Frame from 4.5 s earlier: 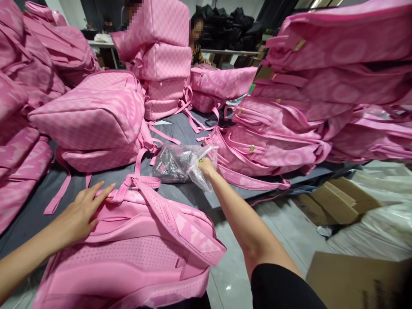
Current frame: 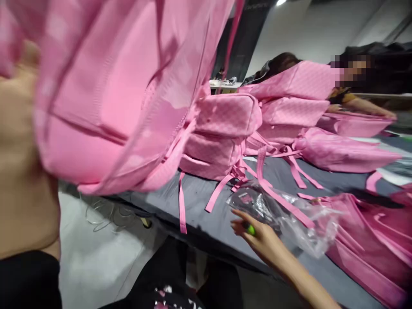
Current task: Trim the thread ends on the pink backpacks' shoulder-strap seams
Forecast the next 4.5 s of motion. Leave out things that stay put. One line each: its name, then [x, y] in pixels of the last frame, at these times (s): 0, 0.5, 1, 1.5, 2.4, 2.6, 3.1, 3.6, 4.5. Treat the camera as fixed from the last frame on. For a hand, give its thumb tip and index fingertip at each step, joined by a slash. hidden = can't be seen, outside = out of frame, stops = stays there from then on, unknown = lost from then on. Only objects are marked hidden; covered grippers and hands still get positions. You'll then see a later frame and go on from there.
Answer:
pink checkered backpack: hidden [212, 250] [204, 225] [207, 228] [207, 218] [206, 216] [206, 209] [206, 210] [244, 258]
green pen-shaped thread trimmer: [250, 229] [292, 282] [266, 266] [246, 255] [287, 257] [278, 249] [271, 244] [271, 242] [299, 294]
right hand: [233, 225]/[229, 212] [275, 259]/[270, 260] unknown

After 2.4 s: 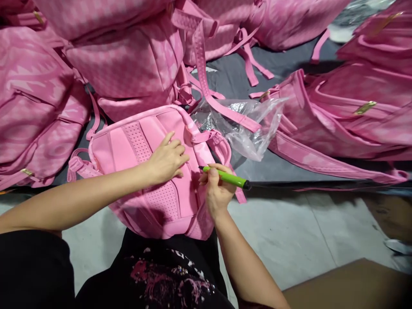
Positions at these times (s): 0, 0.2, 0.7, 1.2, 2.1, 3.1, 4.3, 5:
pink checkered backpack: [151, 172] [150, 170] [147, 163] [148, 164] [155, 233] [180, 205] [174, 193] [174, 196]
green pen-shaped thread trimmer: [225, 177] [218, 171] [213, 168] [213, 166] [209, 269] [192, 183] [186, 173] [158, 184]
left hand: [184, 171]/[181, 159] [187, 171]/[183, 164] [188, 166]/[183, 165] [188, 166]/[183, 165] [170, 219]/[144, 212] [166, 160]/[183, 127] [169, 154]/[179, 127] [133, 176]/[138, 129]
right hand: [210, 167]/[209, 168] [202, 163]/[202, 165] [196, 161]/[197, 164] [195, 161]/[196, 164] [172, 214]/[164, 210] [179, 184]/[177, 176] [177, 175]/[171, 170] [152, 186]/[146, 178]

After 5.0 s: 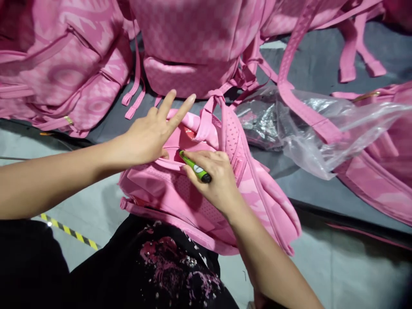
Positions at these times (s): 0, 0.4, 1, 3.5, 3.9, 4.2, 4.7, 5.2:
pink checkered backpack: [206, 185] [203, 183] [199, 179] [185, 183] [188, 183] [183, 183] [183, 197] [193, 198]
green pen-shaped thread trimmer: [195, 167] [186, 162] [182, 161] hidden hidden outside outside outside
small black card tag: hidden hidden hidden hidden hidden [363, 134] [402, 147] [408, 139]
left hand: [166, 151]/[192, 97] [159, 149]/[180, 107] [159, 146]/[181, 110] [158, 135]/[172, 112] [159, 134]/[173, 109] [159, 134]/[173, 109] [184, 145]/[194, 112] [211, 139]/[216, 118]
right hand: [187, 167]/[183, 157] [177, 163]/[174, 154] [168, 159]/[166, 152] unknown

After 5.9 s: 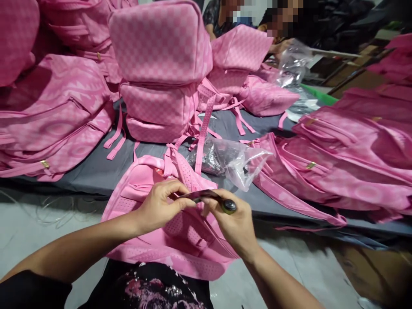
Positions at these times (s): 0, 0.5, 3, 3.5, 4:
pink checkered backpack: [171, 223] [167, 219] outside outside outside
pink checkered backpack: [14, 39] [14, 39] [14, 39] outside outside
green pen-shaped thread trimmer: [225, 204] [157, 189] hidden hidden [212, 197]
small black card tag: [196, 196] [152, 188] hidden hidden hidden
left hand: [192, 198]/[188, 199] [139, 198]/[129, 177] [150, 21]/outside [11, 90]/outside [117, 142]/[119, 134]
right hand: [205, 195]/[202, 199] [162, 186]/[159, 190] unknown

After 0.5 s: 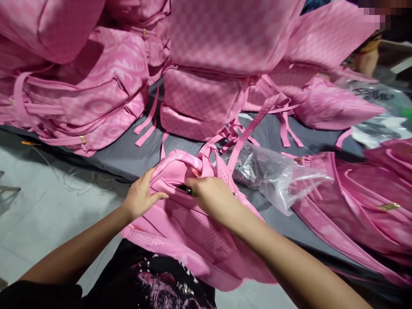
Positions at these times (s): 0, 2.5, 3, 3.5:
pink checkered backpack: [193, 223] outside outside outside
pink checkered backpack: [51, 26] [51, 26] outside outside
green pen-shaped thread trimmer: [187, 189] hidden hidden [253, 214]
left hand: [163, 192]/[156, 169] outside [65, 58]/[55, 40] [155, 131]/[156, 123]

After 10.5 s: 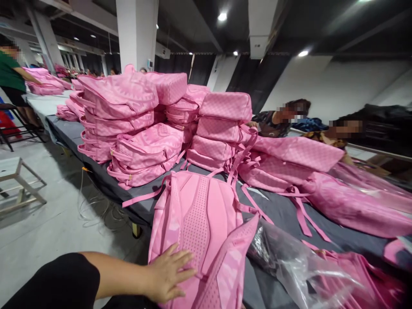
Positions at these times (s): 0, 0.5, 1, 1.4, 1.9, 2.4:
pink checkered backpack: [200, 240] [199, 241] [198, 251] [196, 238] stops
green pen-shaped thread trimmer: hidden hidden outside outside outside [230, 283]
left hand: [185, 298]/[199, 269] [184, 295]/[197, 283] [207, 278]/[212, 272] [243, 232]/[245, 230] [242, 244]/[227, 230] [233, 225]/[222, 214]

